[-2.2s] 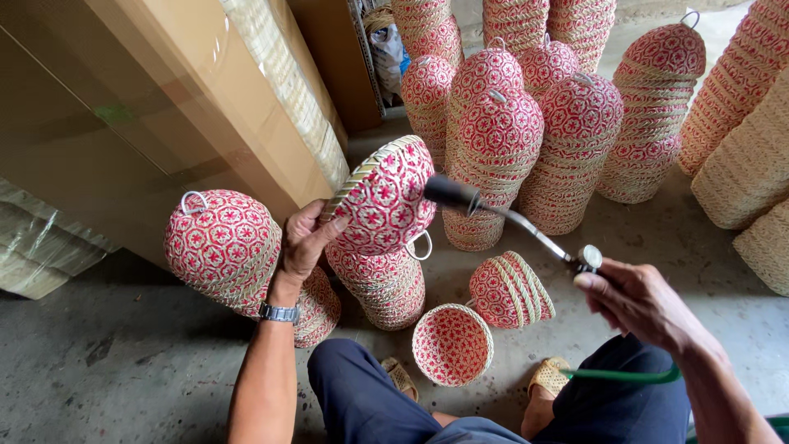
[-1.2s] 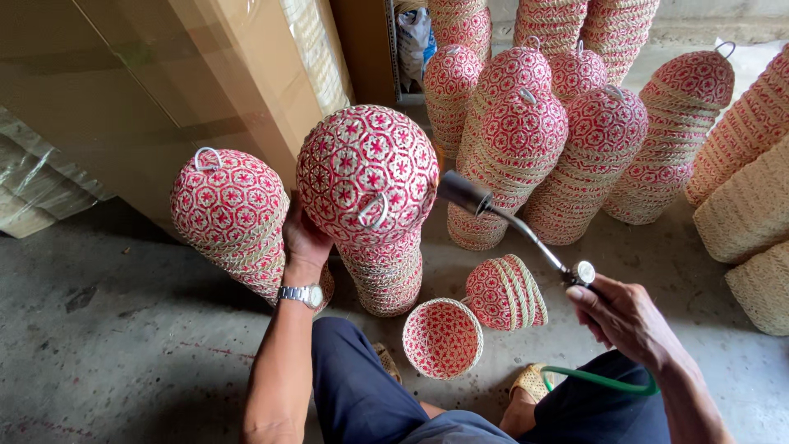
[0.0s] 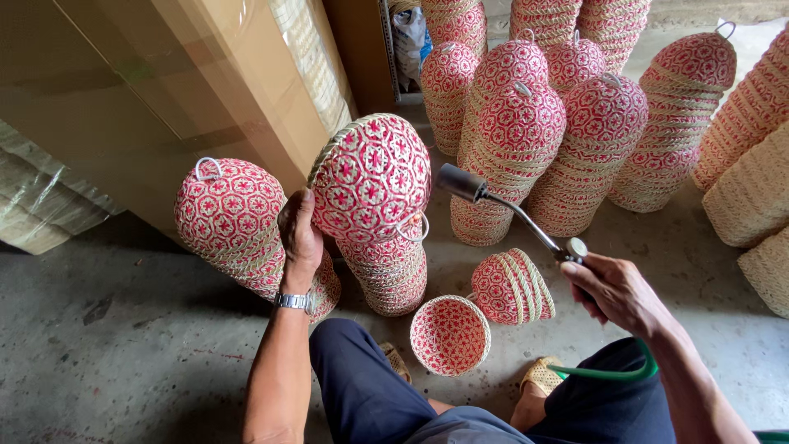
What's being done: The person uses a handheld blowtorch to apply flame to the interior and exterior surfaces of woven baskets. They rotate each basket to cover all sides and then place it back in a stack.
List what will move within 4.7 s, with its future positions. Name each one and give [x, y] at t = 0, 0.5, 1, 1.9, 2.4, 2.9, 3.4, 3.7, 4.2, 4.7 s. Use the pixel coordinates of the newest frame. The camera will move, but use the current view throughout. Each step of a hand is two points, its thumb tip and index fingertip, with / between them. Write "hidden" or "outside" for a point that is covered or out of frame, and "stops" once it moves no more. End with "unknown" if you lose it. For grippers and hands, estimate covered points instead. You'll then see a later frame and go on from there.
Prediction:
handheld blowtorch with green hose: [535, 228] [533, 232] [520, 231] [528, 254] [527, 262] [541, 265] [562, 219] [563, 229] [533, 239] [558, 234]
red and cream woven basket: [372, 179] [372, 184] [398, 181] [388, 172] [385, 172] [379, 180] [399, 197] [398, 183] [409, 166] [389, 172]
left hand: [304, 195]/[319, 196] [307, 196]/[323, 198] [354, 202]/[368, 203] [355, 199]/[362, 186] [336, 207]/[341, 192] [315, 203]/[322, 186] [341, 196]/[348, 187] [346, 189]/[354, 178] [369, 184]/[379, 177] [327, 190]/[339, 176]
right hand: [568, 267]/[578, 295] [562, 266]/[575, 293] [556, 264]/[573, 286] [554, 296]/[575, 312] [562, 291]/[579, 323] [579, 297]/[586, 323] [597, 257]/[607, 284] [599, 263]/[630, 290] [572, 271]/[604, 298] [594, 270]/[612, 296]

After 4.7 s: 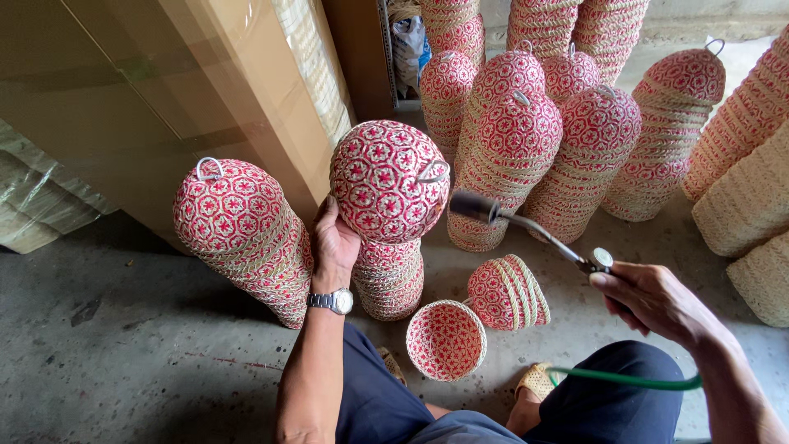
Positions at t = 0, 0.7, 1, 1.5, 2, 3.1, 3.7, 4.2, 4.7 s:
handheld blowtorch with green hose: [556, 243] [573, 219] [563, 244] [550, 250] [578, 248] [547, 254] [538, 244] [512, 248] [510, 249]
red and cream woven basket: [388, 180] [393, 200] [402, 187] [377, 170] [368, 205] [379, 213] [371, 219] stops
left hand: [328, 196]/[340, 183] [320, 207]/[331, 195] [341, 212]/[351, 201] [333, 200]/[340, 186] [329, 234]/[323, 220] [365, 196]/[363, 187] [451, 330]/[448, 332] [481, 329]/[463, 337] [481, 329]/[461, 336]
right hand: [591, 278]/[609, 304] [610, 254]/[615, 277] [594, 277]/[599, 300] [580, 283]/[595, 310] [595, 296]/[584, 296] [564, 301]/[563, 320] [545, 291]/[543, 282] [523, 294]/[525, 295] [522, 296]/[527, 299]

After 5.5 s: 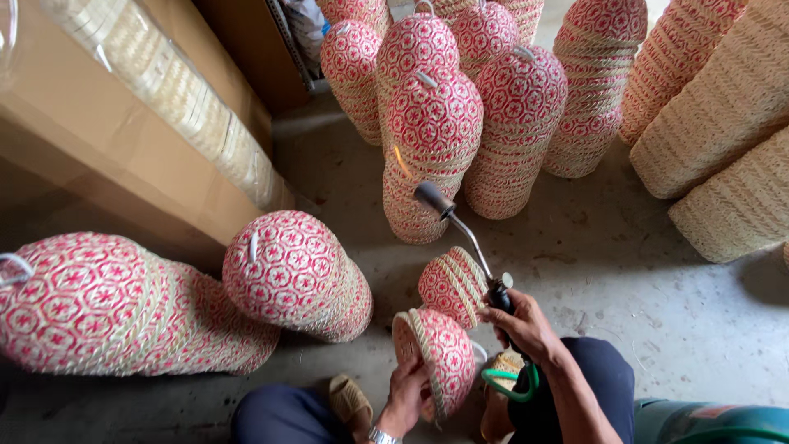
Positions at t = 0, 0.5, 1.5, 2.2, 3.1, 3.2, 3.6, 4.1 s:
handheld blowtorch with green hose: [477, 250] [492, 279] [456, 310] [524, 298] [499, 303] [494, 320] [483, 320] [512, 269]
red and cream woven basket: [427, 360] [410, 322] [427, 338] [350, 283] [275, 234] [274, 231] [269, 219] [288, 251]
red and cream woven basket: [449, 360] [451, 318] [459, 397] stops
left hand: [431, 363]/[436, 357] [425, 382]/[423, 347] [430, 335]/[440, 336] [288, 278]/[293, 302] [145, 255]/[184, 241] [147, 252]/[187, 240] [153, 252]/[198, 245] [184, 227]/[204, 245]
right hand: [483, 311]/[483, 307] [476, 346]/[484, 330] [457, 366]/[483, 340] [557, 347]/[543, 349] [539, 361]/[555, 383] [537, 369]/[549, 391] [528, 366]/[540, 388] [556, 319]/[567, 346]

